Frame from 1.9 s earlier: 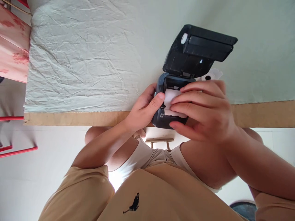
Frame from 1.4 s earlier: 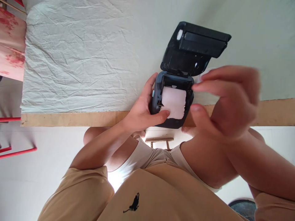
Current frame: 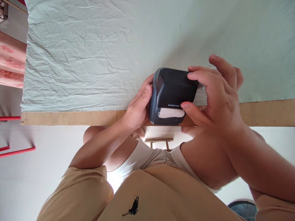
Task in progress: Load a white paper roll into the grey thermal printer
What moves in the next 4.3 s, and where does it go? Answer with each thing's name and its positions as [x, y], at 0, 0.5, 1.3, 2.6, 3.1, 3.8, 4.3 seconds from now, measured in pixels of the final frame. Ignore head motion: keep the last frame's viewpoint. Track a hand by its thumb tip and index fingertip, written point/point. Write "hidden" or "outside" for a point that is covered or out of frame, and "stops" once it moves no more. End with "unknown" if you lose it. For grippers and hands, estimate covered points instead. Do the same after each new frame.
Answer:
grey thermal printer: [173, 96] [171, 95] [172, 90] [175, 91] stops
thin white paper roll with wide black core: hidden hidden [172, 95] hidden [267, 54] [249, 60] [249, 60]
left hand: [141, 79]/[165, 80] [144, 73]/[159, 93] [155, 83]/[164, 92] [160, 84]/[166, 97] [162, 85]/[165, 97] [160, 86]/[166, 95] [158, 87]/[166, 95]
right hand: [182, 100]/[181, 78] [171, 104]/[179, 77] [201, 95]/[189, 83] unknown

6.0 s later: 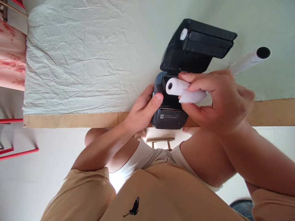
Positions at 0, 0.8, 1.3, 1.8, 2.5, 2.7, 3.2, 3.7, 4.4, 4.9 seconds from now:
grey thermal printer: [172, 92] [172, 92] [174, 97] [175, 99] [176, 96] [174, 96] [173, 97] [176, 95] [178, 99] [175, 92]
thick white paper roll with narrow core: [182, 88] [173, 100] hidden hidden hidden hidden hidden [176, 107] [182, 109] [261, 74]
left hand: [162, 92]/[166, 96] [169, 110]/[161, 72] [169, 117]/[162, 73] [170, 104]/[168, 83] [151, 89]/[163, 71] [148, 87]/[162, 73] [146, 77]/[159, 96] [165, 94]/[168, 96] [166, 115]/[178, 91] [158, 95]/[167, 81]
right hand: [188, 93]/[181, 90] [191, 111]/[178, 102] [229, 85]/[215, 55] [177, 107]/[175, 78] [177, 107]/[178, 72] [178, 106]/[178, 74] [172, 115]/[176, 73] [194, 100]/[195, 73] [184, 104]/[178, 100] [231, 75]/[210, 74]

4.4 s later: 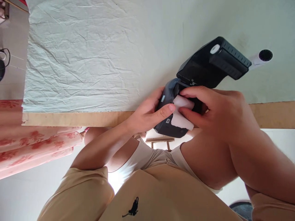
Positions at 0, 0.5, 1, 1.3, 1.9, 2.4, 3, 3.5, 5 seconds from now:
grey thermal printer: [180, 99] [177, 92] stops
thin white paper roll with wide black core: [259, 59] [259, 59] [259, 59] [259, 59] [259, 59] [259, 59] [235, 67] [218, 97] [177, 103]
thick white paper roll with narrow core: [183, 109] [263, 76] [213, 80] [206, 81] [208, 83] stops
left hand: [167, 115]/[179, 92] [160, 95]/[168, 81] [164, 95]/[168, 82] [164, 95]/[169, 84] [164, 96]/[168, 81] [164, 97]/[168, 83] [164, 96]/[168, 82] [161, 98]/[169, 84] [168, 125]/[170, 80]
right hand: [185, 105]/[179, 101] [233, 76]/[212, 76] [194, 87]/[201, 76] [191, 90]/[194, 78] [193, 90]/[195, 80] [238, 59]/[268, 33] [219, 82]/[219, 54] [178, 102]/[190, 92] [211, 91]/[236, 22]

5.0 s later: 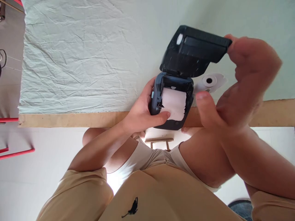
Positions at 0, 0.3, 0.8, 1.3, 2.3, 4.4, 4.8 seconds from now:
grey thermal printer: [173, 92] [173, 98] [172, 98] [172, 97] [171, 97] [178, 96] [178, 96]
thin white paper roll with wide black core: [174, 102] hidden hidden hidden hidden [251, 94] [245, 80]
right hand: [207, 90]/[229, 21] [200, 99]/[190, 74] [171, 101]/[172, 83] [173, 102]/[179, 80] [172, 107]/[174, 79] [210, 95]/[218, 73] unknown

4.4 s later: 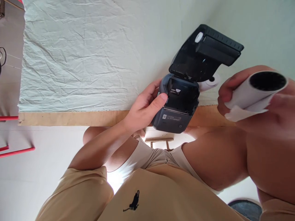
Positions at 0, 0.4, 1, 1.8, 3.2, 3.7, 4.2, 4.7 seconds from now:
thin white paper roll with wide black core: [256, 92] [250, 78] [243, 64] stops
thick white paper roll with narrow core: [209, 82] [209, 82] [209, 82] [209, 88] [207, 86] [213, 98] [188, 91] [181, 100]
left hand: [161, 103]/[176, 83] [161, 98]/[173, 83] [160, 98]/[172, 83] [161, 96]/[171, 83] [160, 98]/[174, 84] [159, 99]/[173, 84] [164, 105]/[172, 83] [163, 111]/[174, 84]

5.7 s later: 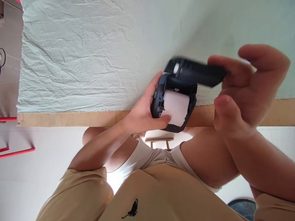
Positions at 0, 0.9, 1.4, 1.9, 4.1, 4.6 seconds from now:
grey thermal printer: [175, 96] [177, 98] [175, 98] [175, 97] [176, 89] hidden
thick white paper roll with narrow core: [176, 106] hidden hidden hidden [237, 86] [212, 85]
right hand: [192, 106]/[198, 64] [177, 111]/[177, 80] [180, 108]/[180, 74] [175, 114]/[180, 72] [202, 89]/[213, 92] [194, 91]/[201, 82]

